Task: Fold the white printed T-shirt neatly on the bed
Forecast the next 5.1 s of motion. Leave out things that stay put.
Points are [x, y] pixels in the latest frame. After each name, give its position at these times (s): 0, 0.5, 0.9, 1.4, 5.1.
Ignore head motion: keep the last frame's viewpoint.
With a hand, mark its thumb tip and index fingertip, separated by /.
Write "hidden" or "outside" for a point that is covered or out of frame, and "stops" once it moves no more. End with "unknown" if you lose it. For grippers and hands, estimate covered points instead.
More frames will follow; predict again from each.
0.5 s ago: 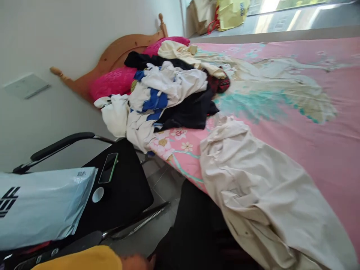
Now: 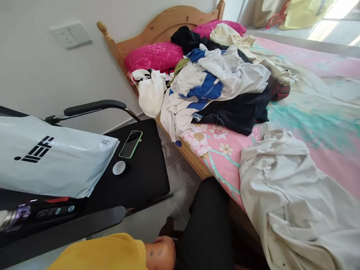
white printed T-shirt: [295, 202] [299, 220] [292, 206] [297, 206] outside

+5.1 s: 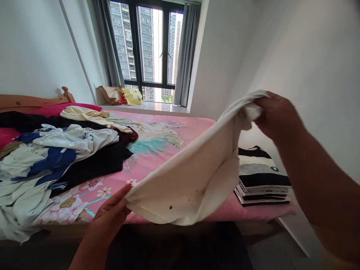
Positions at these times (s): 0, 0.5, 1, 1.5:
white printed T-shirt: [194, 176] [176, 192] [184, 192] [182, 192]
left hand: [127, 199]/[128, 186] [130, 215]/[128, 211] [179, 182]/[185, 174] [187, 181]/[187, 180]

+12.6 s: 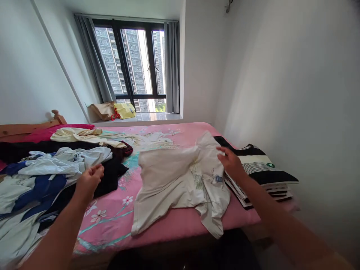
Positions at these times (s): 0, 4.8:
white printed T-shirt: [183, 184] [181, 202]

